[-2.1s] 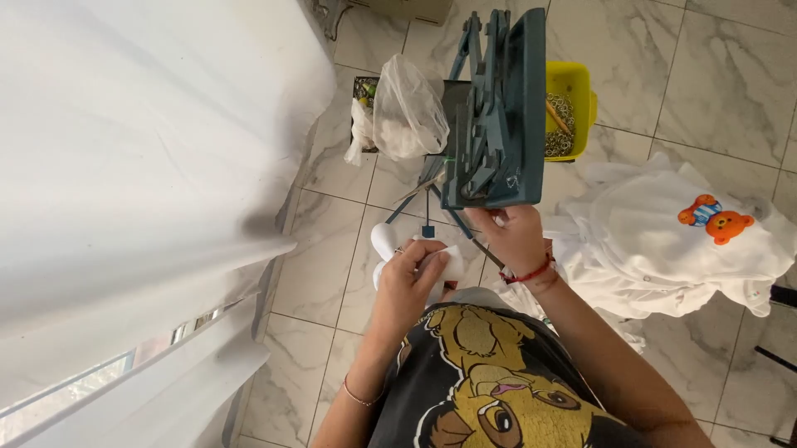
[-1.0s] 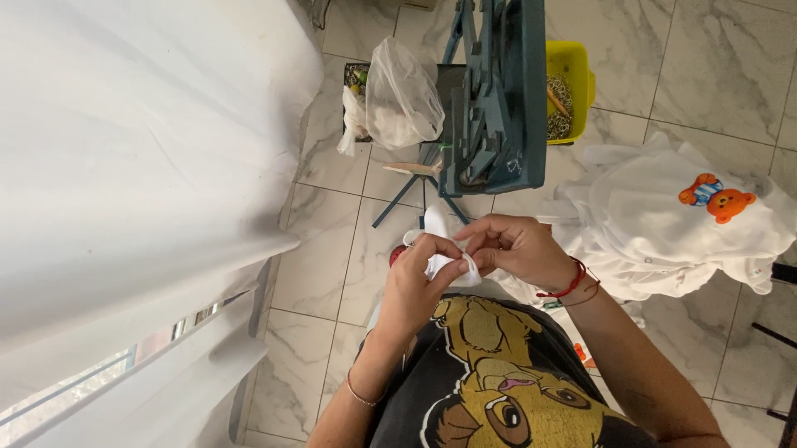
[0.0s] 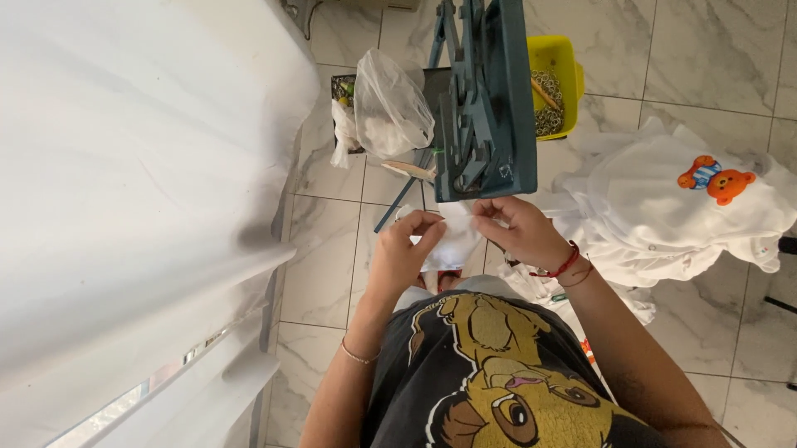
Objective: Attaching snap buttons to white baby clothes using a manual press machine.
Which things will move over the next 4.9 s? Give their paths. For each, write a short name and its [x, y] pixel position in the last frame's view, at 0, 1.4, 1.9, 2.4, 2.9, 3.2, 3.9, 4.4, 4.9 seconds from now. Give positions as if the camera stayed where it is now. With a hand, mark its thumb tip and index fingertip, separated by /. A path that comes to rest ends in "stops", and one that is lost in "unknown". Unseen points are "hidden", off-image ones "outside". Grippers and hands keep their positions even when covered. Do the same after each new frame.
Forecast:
white baby garment: [446, 239] [437, 199] [454, 217] [465, 217] [472, 243] [446, 220] [449, 230] stops
left hand: [441, 226]/[441, 223] [436, 200]/[434, 201] [439, 200]/[437, 201] [466, 219]/[463, 216] [483, 228]/[479, 226] [476, 230]/[475, 227] [465, 239]/[465, 236] stops
right hand: [478, 223]/[474, 219] [459, 188]/[472, 202] [472, 195]/[472, 194] [474, 219]/[475, 212] [507, 105]/[506, 105] [499, 79]/[505, 78] [482, 189]/[470, 170] [486, 163]/[485, 141] [530, 116]/[533, 114]

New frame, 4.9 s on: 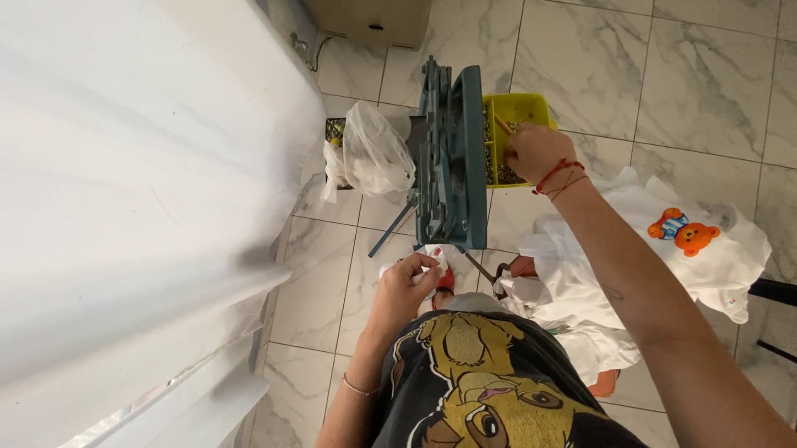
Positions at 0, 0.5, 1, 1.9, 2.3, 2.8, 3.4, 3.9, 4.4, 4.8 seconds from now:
white baby garment: [426, 263] [419, 264] [419, 269] [404, 230] [420, 255] [380, 229] [419, 245] [436, 295] [489, 295] [437, 295]
left hand: [438, 272]/[440, 269] [433, 275]/[435, 273] [433, 277]/[435, 274] [418, 236]/[417, 238] [420, 236]/[420, 240] [417, 233]/[416, 239] [411, 238]/[412, 237] [388, 277]/[398, 278] [476, 304]/[477, 302] [429, 300]/[435, 301]
right hand: [509, 159]/[512, 157] [475, 183]/[482, 185] [437, 222]/[441, 233] [430, 228]/[432, 221] [435, 223]/[442, 226] [437, 224]/[445, 230] [441, 237]/[449, 235] [492, 260]/[485, 250] [477, 237]/[478, 232] [472, 160]/[477, 165]

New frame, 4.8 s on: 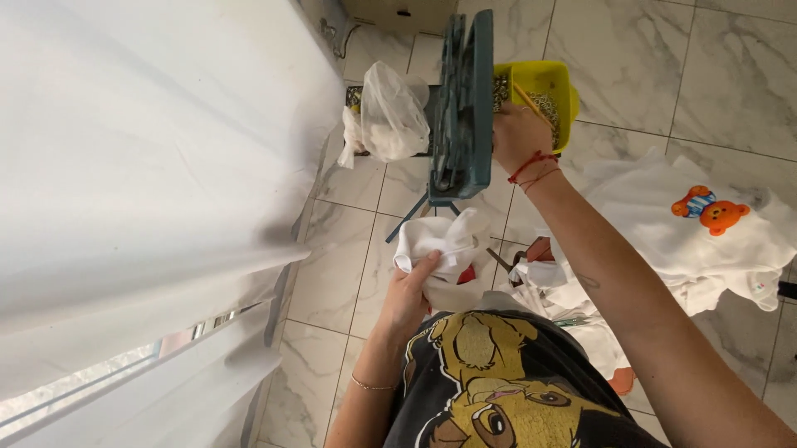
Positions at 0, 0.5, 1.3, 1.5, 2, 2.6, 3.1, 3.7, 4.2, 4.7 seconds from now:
white baby garment: [442, 255] [418, 262] [419, 257] [415, 258] [414, 255] [402, 252] [377, 249] [389, 239] [432, 247] [442, 261]
left hand: [433, 258]/[440, 262] [416, 250]/[417, 254] [410, 250]/[415, 245] [403, 253]/[409, 247] [405, 249]/[411, 245] [406, 241]/[405, 240] [383, 235]/[383, 242] [419, 250]/[415, 236] [435, 247]/[431, 236] [439, 247]/[439, 249]
right hand: [486, 130]/[492, 135] [451, 199]/[449, 198] [519, 133]/[518, 134] [526, 129]/[525, 127] [523, 127]/[523, 125] [522, 131]/[517, 130] [451, 171]/[452, 176] [418, 231]/[417, 233] [441, 230]/[441, 235] [451, 247]/[457, 256]

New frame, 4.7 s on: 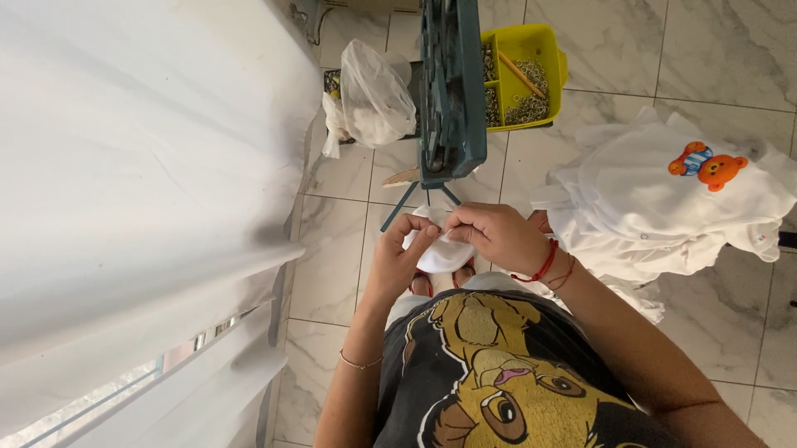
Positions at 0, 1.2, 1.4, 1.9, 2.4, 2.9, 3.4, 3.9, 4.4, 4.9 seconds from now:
white baby garment: [438, 243] [564, 266] [601, 295] [620, 278] [681, 286] [780, 322] [785, 322] [746, 321] [598, 315] [455, 240]
small green-handled pliers: [569, 291] [569, 291] [569, 291] [569, 292] [649, 317] [748, 395] [738, 390] [709, 366] [591, 293] hidden
left hand: [433, 229]/[434, 231] [599, 305]/[600, 302] [624, 324]/[630, 323] [629, 314]/[630, 295] [689, 314]/[684, 321] outside/[773, 377] outside/[779, 380] [758, 361]/[743, 369] [600, 333]/[586, 321] [479, 263]/[454, 248]
right hand: [446, 228]/[453, 236] [570, 333]/[569, 332] [570, 330]/[567, 329] [566, 290]/[569, 299] [644, 327]/[640, 314] [741, 391]/[751, 389] [744, 392]/[744, 399] [717, 375]/[688, 369] [579, 296]/[577, 292] [472, 241]/[469, 241]

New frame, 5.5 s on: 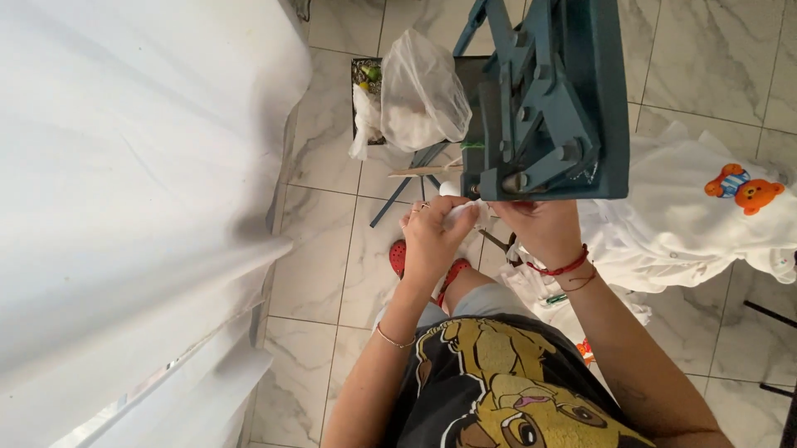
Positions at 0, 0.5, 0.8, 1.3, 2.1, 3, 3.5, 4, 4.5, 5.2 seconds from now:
white baby garment: [463, 212] [443, 205] [450, 200] [440, 194] [461, 204] [493, 234] [490, 252] [496, 249] [507, 236] [491, 244]
left hand: [475, 210]/[471, 209] [470, 197]/[467, 199] [470, 198]/[467, 198] [464, 197]/[462, 195] [477, 204]/[468, 204] [481, 246]/[473, 252] [479, 244]/[473, 249] [479, 247]/[477, 253] [484, 239]/[481, 244] [474, 242]/[473, 247]
right hand: [491, 195]/[498, 175] [487, 178]/[499, 160] [494, 175]/[504, 160] [504, 170]/[511, 162] [552, 197]/[548, 182] [532, 124]/[533, 118] [537, 114]/[542, 119] [491, 184]/[487, 179] [502, 185]/[494, 177] [561, 109]/[558, 100]

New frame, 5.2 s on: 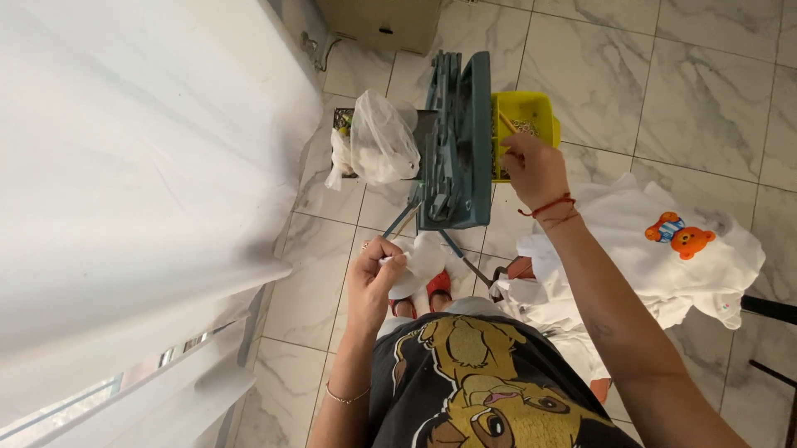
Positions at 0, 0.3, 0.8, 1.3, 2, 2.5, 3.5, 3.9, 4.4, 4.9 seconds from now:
white baby garment: [417, 261] [409, 262] [401, 268] [378, 286] [331, 341] [346, 316] [371, 304] [380, 296] [391, 286] [404, 278]
left hand: [401, 258]/[403, 263] [392, 259]/[394, 263] [375, 279]/[376, 284] [361, 291]/[362, 294] [247, 379]/[262, 378] [339, 331]/[336, 312] [282, 333]/[381, 303] [399, 318]/[396, 314] [396, 315]/[401, 303] [432, 310]/[399, 235]
right hand: [506, 155]/[503, 147] [437, 214]/[445, 200] [436, 218]/[444, 210] [434, 218]/[442, 215] [370, 314]/[357, 274] [334, 268]/[336, 285] [407, 272]/[421, 291] [406, 322]/[392, 280] [425, 310]/[412, 288] [420, 289]/[420, 288]

